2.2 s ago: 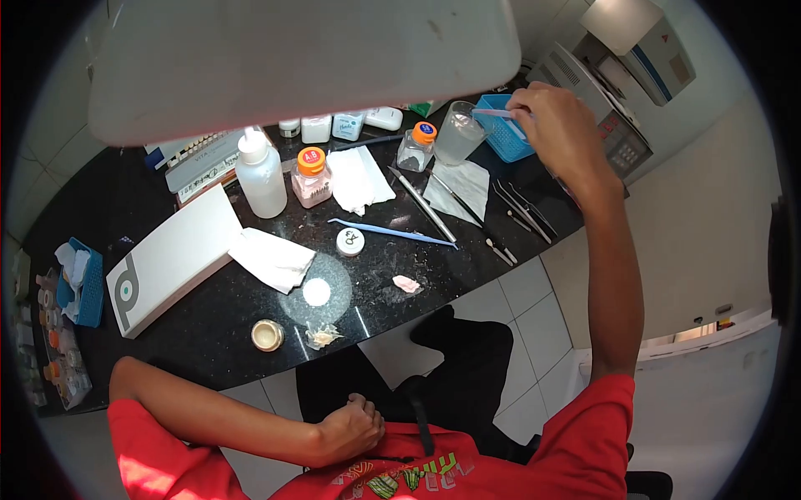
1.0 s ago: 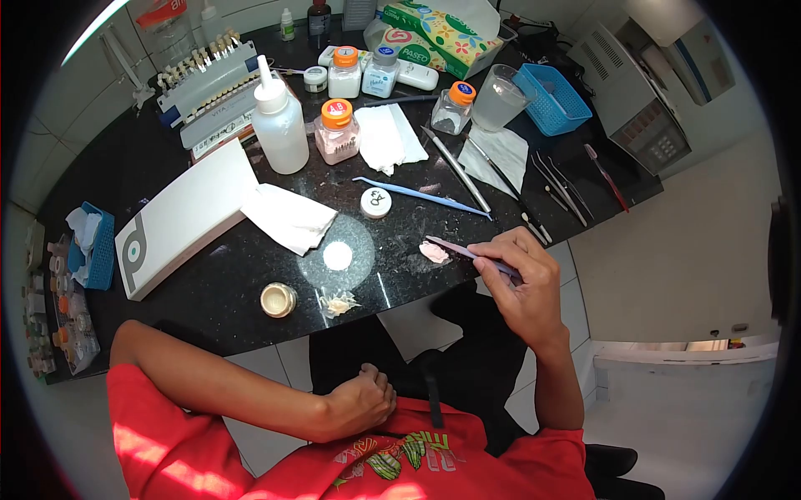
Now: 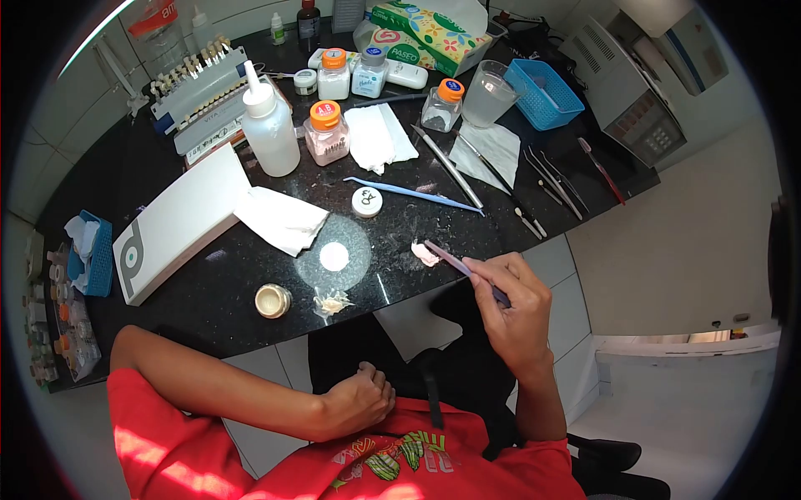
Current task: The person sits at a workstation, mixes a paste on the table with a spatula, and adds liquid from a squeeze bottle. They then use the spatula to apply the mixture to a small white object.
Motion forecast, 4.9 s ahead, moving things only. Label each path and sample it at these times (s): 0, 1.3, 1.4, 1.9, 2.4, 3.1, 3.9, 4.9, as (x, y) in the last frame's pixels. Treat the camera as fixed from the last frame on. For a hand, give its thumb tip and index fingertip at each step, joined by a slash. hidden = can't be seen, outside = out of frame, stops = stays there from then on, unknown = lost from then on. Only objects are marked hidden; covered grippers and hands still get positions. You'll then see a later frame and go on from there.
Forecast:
right hand: (480, 273)/(474, 257) (481, 266)/(473, 254) (476, 267)/(467, 256) (479, 277)/(473, 260) (474, 283)/(466, 261) (473, 274)/(470, 258) (467, 292)/(470, 269) (479, 289)/(475, 271)

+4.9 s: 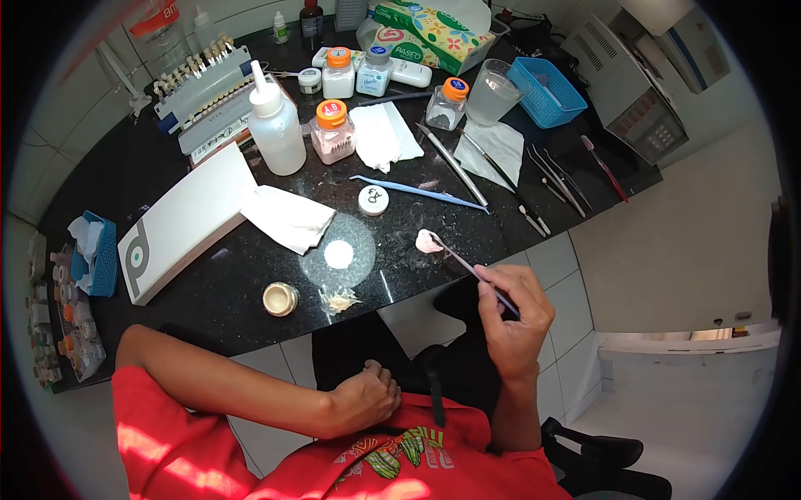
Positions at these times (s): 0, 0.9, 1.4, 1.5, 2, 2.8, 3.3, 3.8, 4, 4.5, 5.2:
lilac plastic spatula: (474, 272) (484, 263) (466, 227) (468, 227) (463, 219) (477, 227) (495, 266) (463, 287) (461, 284) (457, 278) (436, 280)
left hand: (375, 400)/(391, 382) (374, 401)/(393, 382) (374, 400)/(392, 381) (374, 400)/(391, 381) (374, 401)/(392, 382) (373, 400)/(392, 382) (372, 401)/(394, 382) (375, 404)/(394, 385) (375, 406)/(395, 386) (370, 412)/(394, 394) (381, 384)/(399, 363)
right hand: (484, 286)/(480, 268) (492, 272)/(492, 254) (480, 233)/(471, 221) (483, 235)/(475, 223) (480, 230)/(472, 215) (494, 239)/(485, 222) (502, 277)/(501, 256) (467, 300)/(471, 273) (467, 296)/(468, 271) (461, 302)/(460, 271) (446, 313)/(442, 278)

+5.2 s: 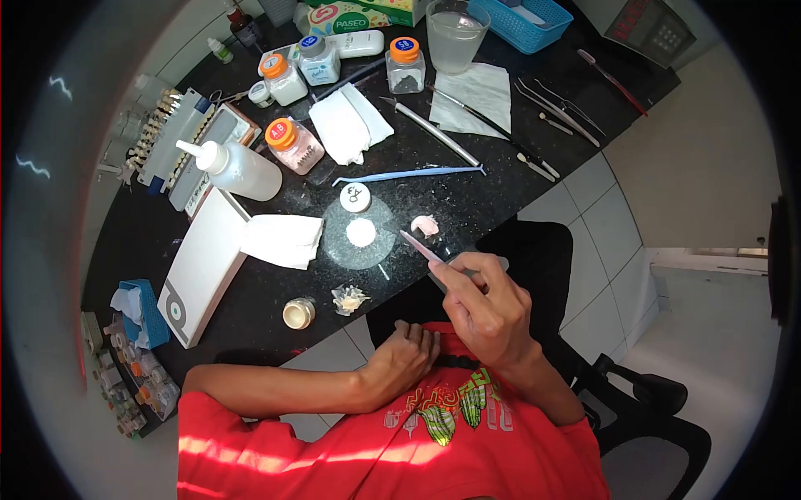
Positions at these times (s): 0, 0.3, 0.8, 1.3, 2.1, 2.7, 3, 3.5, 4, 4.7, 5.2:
lilac plastic spatula: (436, 261) (451, 256) (428, 261) (462, 246) (468, 242) (477, 219) (462, 205) (464, 198) (468, 215) (476, 232) (467, 242)
left hand: (417, 356)/(431, 333) (422, 359)/(439, 335) (412, 377)/(432, 359) (426, 387)/(441, 371) (427, 399)/(442, 385) (418, 401)/(445, 377) (430, 396)/(451, 380) (431, 396)/(449, 380) (432, 396)/(450, 379) (436, 398)/(439, 381) (440, 397)/(439, 381)
right hand: (455, 290)/(438, 261) (465, 282)/(450, 253) (453, 285)/(433, 259) (480, 260)/(460, 240) (485, 248)/(470, 229) (489, 227)/(479, 211) (483, 208)/(464, 195) (485, 201)/(466, 192) (494, 219)/(472, 208) (490, 239)/(481, 224) (477, 251)/(467, 231)

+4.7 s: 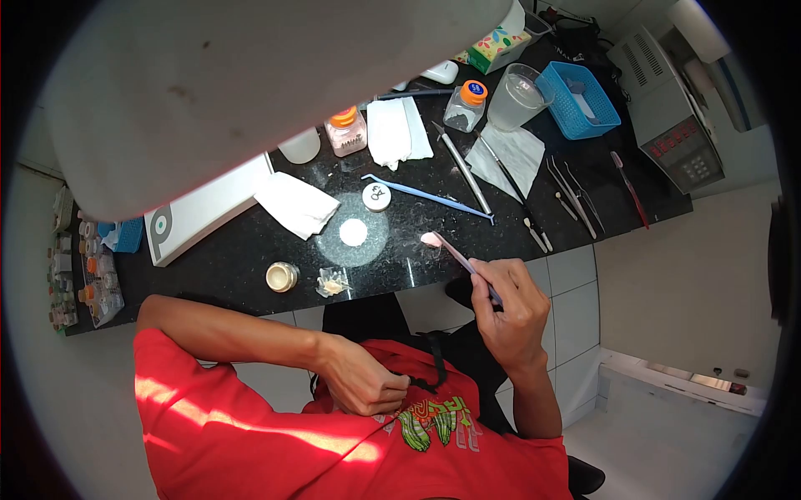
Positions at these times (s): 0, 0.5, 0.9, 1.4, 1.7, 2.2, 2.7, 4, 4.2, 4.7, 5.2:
lilac plastic spatula: (469, 267) (457, 274) (456, 268) (453, 272) (454, 272) (466, 270) (461, 267) (449, 268) (442, 273) (448, 270) (430, 271)
right hand: (479, 279)/(477, 263) (463, 285)/(462, 264) (464, 284)/(461, 263) (460, 287)/(458, 265) (463, 285)/(459, 266) (469, 279)/(471, 257) (464, 276)/(464, 256) (460, 286)/(455, 264) (454, 291)/(447, 270) (461, 290)/(452, 268) (444, 291)/(435, 269)

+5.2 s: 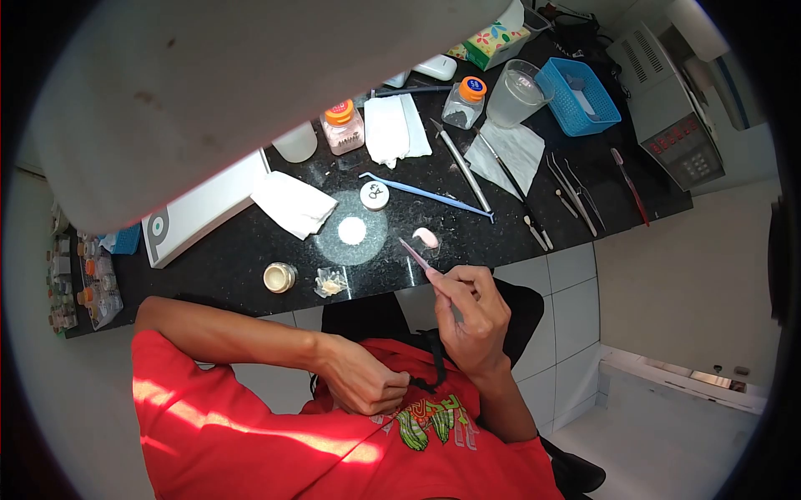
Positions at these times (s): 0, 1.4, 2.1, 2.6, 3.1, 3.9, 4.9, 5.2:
lilac plastic spatula: (429, 270) (461, 273) (456, 272) (462, 270) (458, 266) (457, 273) stops
right hand: (444, 290)/(434, 269) (463, 281)/(466, 266) (458, 282)/(461, 264) (462, 279)/(466, 260) (461, 278)/(459, 258) (459, 279)/(461, 265) (459, 281)/(461, 268) (456, 283)/(457, 272)

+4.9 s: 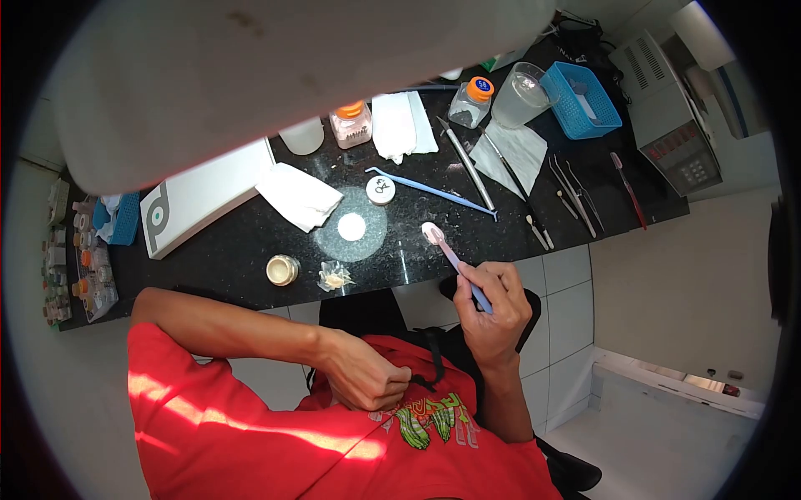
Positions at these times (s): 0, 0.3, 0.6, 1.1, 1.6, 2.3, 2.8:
left hand: (365, 399)/(385, 385) (373, 399)/(382, 387) (372, 401)/(382, 388) (374, 394)/(377, 387) (379, 384)/(376, 380) (365, 388)/(387, 382) (374, 397)/(383, 385)
right hand: (462, 278)/(466, 264) (460, 280)/(462, 268) (464, 277)/(468, 266) (478, 275)/(481, 261) (471, 270)/(477, 252) (464, 279)/(472, 262) (466, 279)/(470, 257)

